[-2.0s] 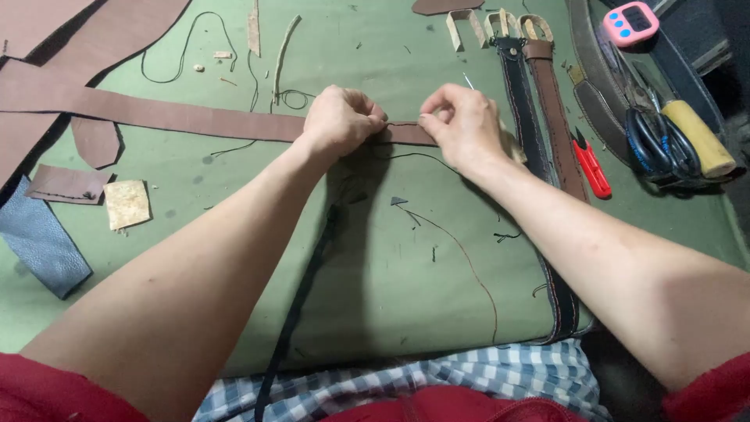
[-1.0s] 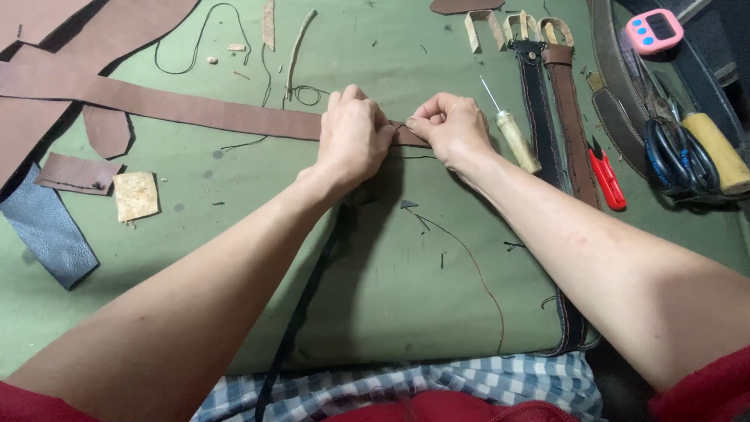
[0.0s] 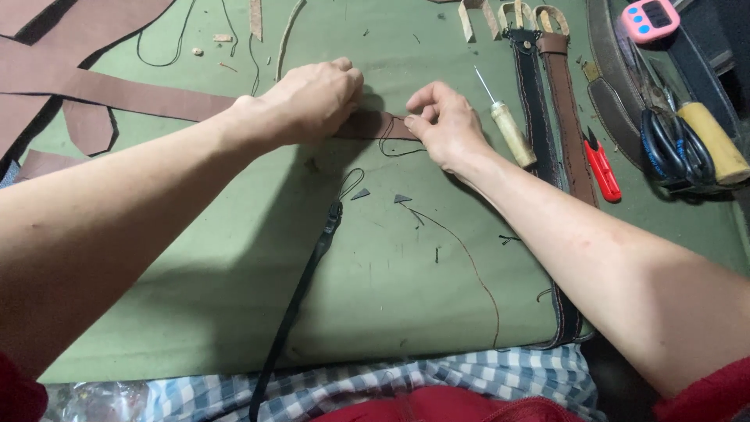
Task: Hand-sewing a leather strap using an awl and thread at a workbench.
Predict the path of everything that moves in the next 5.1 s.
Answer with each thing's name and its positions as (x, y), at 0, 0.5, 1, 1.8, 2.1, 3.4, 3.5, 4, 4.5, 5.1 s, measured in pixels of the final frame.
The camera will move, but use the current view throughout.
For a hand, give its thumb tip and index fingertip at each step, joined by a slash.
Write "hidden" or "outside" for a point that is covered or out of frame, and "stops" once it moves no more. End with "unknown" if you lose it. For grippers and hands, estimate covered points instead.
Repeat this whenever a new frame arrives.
long brown leather strap: (217, 107) (229, 112) (202, 102) (285, 117) (286, 116) (236, 110) (236, 109) (233, 112) (236, 113) (223, 108)
black sewing thread: (390, 118) (392, 119) (394, 113) (397, 108) (399, 108) (394, 115) (395, 113) (394, 109) (384, 102) (398, 109)
left hand: (354, 97)/(344, 101) (364, 108)/(368, 110) (376, 105)/(379, 108) (366, 101)/(363, 108) (365, 101)/(363, 109) (380, 118)/(380, 123) (381, 117)/(378, 122) (382, 118)/(374, 119) (292, 66)/(290, 64) (392, 105)/(385, 116)

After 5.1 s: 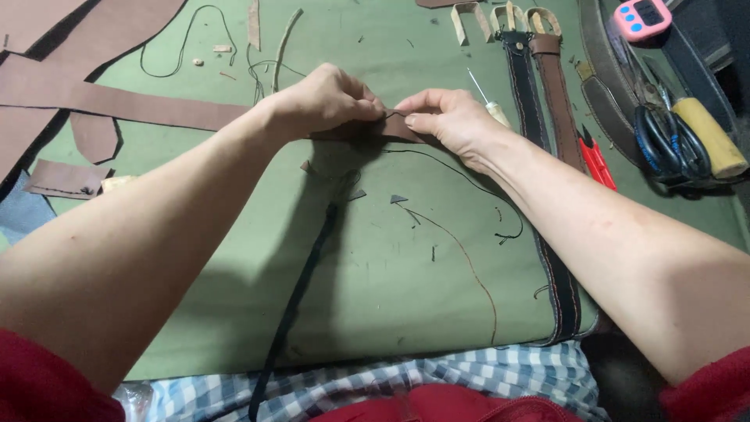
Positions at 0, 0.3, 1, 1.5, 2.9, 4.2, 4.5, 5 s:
long brown leather strap: (220, 116) (215, 116) (217, 118) (223, 120) (221, 119) (231, 122) (233, 120) (239, 120)
wooden-handled awl: (496, 113) (496, 113) (504, 104) (418, 157) (417, 144) (425, 152) (430, 174) (432, 180)
black sewing thread: (390, 113) (389, 118) (394, 118) (383, 103) (380, 99) (300, 73) stops
left hand: (384, 109)/(378, 120) (379, 118)/(377, 124) (383, 118)/(381, 123) (380, 109)/(380, 109) (377, 107)/(381, 105) (374, 109)/(380, 112) (373, 108)/(373, 115) (377, 118)/(376, 117)
right hand: (407, 121)/(399, 111) (415, 127)/(404, 106) (495, 104)/(501, 104) (403, 128)/(399, 113) (402, 117)/(393, 105) (400, 125)/(392, 109) stops

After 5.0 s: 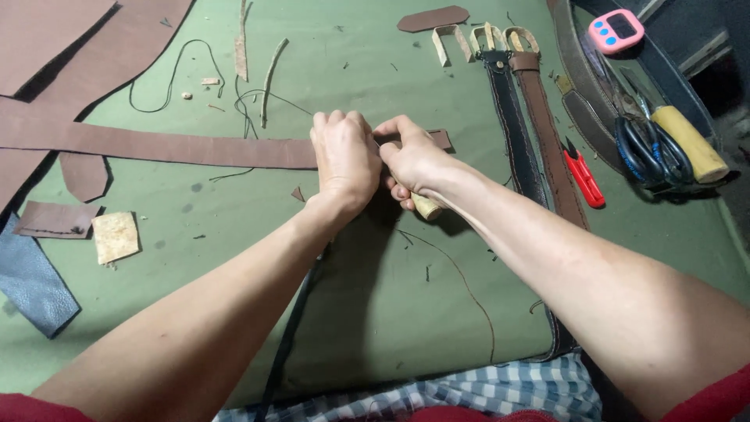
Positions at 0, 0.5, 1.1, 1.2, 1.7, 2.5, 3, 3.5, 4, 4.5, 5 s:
long brown leather strap: (229, 152) (219, 153) (219, 156) (219, 157) (215, 158) (219, 155) (218, 157) (220, 157) (214, 157) (216, 158) (206, 156)
wooden-handled awl: (422, 203) (407, 208) (424, 197) (427, 194) (416, 201) (405, 191) (403, 197) (379, 156) (372, 143) (383, 159) (389, 164)
black sewing thread: (293, 104) (293, 104) (293, 104) (293, 104) (293, 104) (293, 104) (293, 104) (293, 104) (293, 104) (293, 104) (276, 99)
left hand: (365, 142)/(364, 142) (363, 131)/(364, 125) (364, 134)/(370, 131) (365, 134)/(369, 132) (363, 130)/(368, 116) (358, 133)/(365, 124) (356, 135)/(355, 122) (359, 132)/(357, 127) (363, 135)/(362, 128) (364, 131)/(364, 128) (371, 121)/(374, 114)
right hand: (389, 149)/(379, 134) (379, 146)/(379, 120) (376, 162)/(379, 119) (375, 150)/(375, 123) (373, 146)/(384, 131) (370, 139)/(370, 142) (361, 141)/(393, 107) (368, 154)/(378, 126) (378, 148)/(372, 114) (377, 163)/(377, 117) (381, 162)/(388, 124)

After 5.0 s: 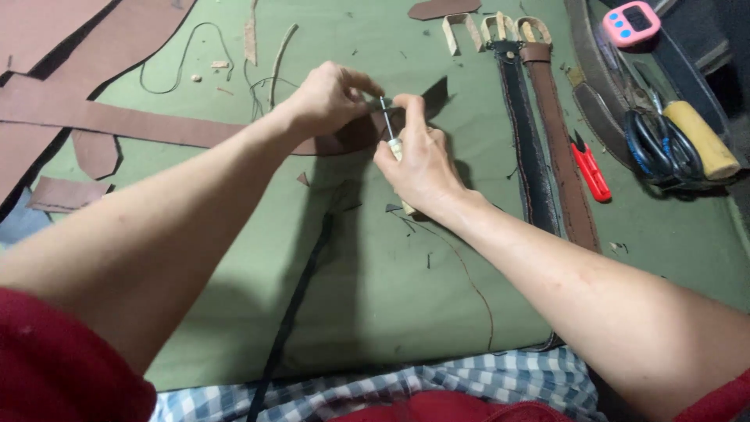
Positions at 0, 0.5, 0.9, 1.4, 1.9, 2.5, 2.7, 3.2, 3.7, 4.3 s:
long brown leather strap: (214, 134) (280, 140) (271, 140) (285, 139) (210, 134) (227, 138) stops
wooden-handled awl: (395, 148) (398, 147) (393, 147) (400, 146) (396, 152) (397, 153) (391, 147) (395, 162) (410, 142) (409, 152)
black sewing thread: (285, 81) (375, 100) (376, 94) (380, 99) (371, 99) (379, 107) (376, 105) (377, 109) (371, 104) (374, 100)
left hand: (379, 105)/(382, 98) (370, 96)/(363, 103) (373, 85)/(369, 91) (386, 91)/(381, 91) (356, 98)/(353, 101) (374, 116)/(373, 114) (372, 112)/(371, 109) (369, 115)/(371, 110) (361, 107)/(365, 113) (361, 109)/(366, 118)
right hand: (387, 145)/(395, 107) (388, 145)/(394, 114) (384, 144)/(393, 115) (386, 144)/(394, 116) (384, 145)/(393, 109) (386, 150)/(402, 115) (380, 138)/(390, 114) (381, 126)/(382, 110) (390, 112)/(378, 114) (397, 118)/(381, 105)

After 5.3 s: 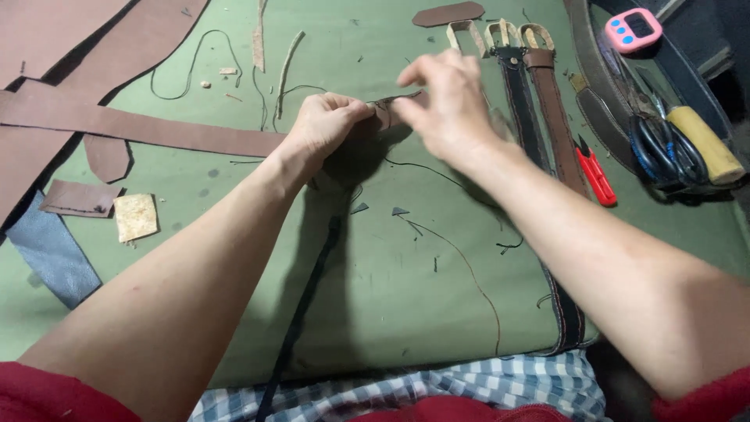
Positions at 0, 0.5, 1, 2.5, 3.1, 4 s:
wooden-handled awl: (466, 131) (491, 118) stops
left hand: (371, 109)/(374, 126) (377, 115)/(374, 124) (379, 112)/(374, 117) (377, 113)/(373, 119) (383, 119)/(380, 117) (382, 121)/(379, 119)
right hand: (400, 102)/(403, 89) (388, 107)/(392, 112) (386, 116)/(393, 115) (392, 103)/(396, 110) (380, 96)/(391, 108) (384, 115)/(395, 110)

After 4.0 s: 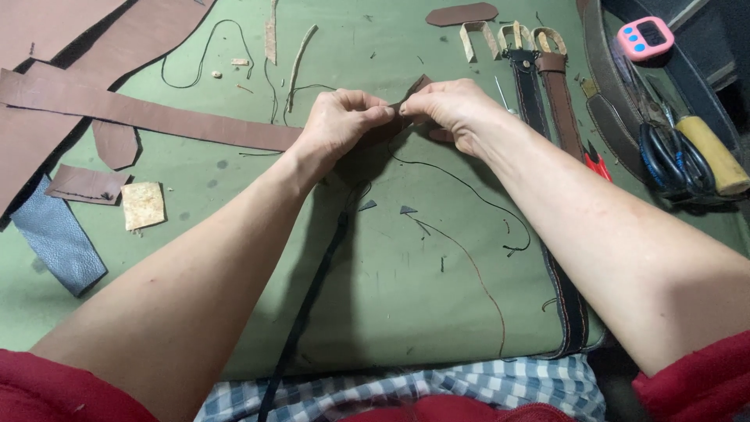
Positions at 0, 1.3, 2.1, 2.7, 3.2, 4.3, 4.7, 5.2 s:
black sewing thread: (397, 110) (393, 113) (380, 120) (391, 113) (417, 118) (411, 110) (415, 134) (412, 115)
left hand: (395, 120)/(391, 117) (388, 112)/(388, 112) (375, 114)/(380, 122) (379, 113)/(378, 120) (399, 111)/(400, 106) (410, 113)/(412, 112) (394, 123)/(417, 113) (402, 116)/(408, 108)
right hand: (397, 114)/(407, 109) (395, 108)/(394, 102) (387, 133)/(386, 133) (409, 125)/(408, 128) (426, 130)/(429, 127) (408, 109)/(418, 116) stops

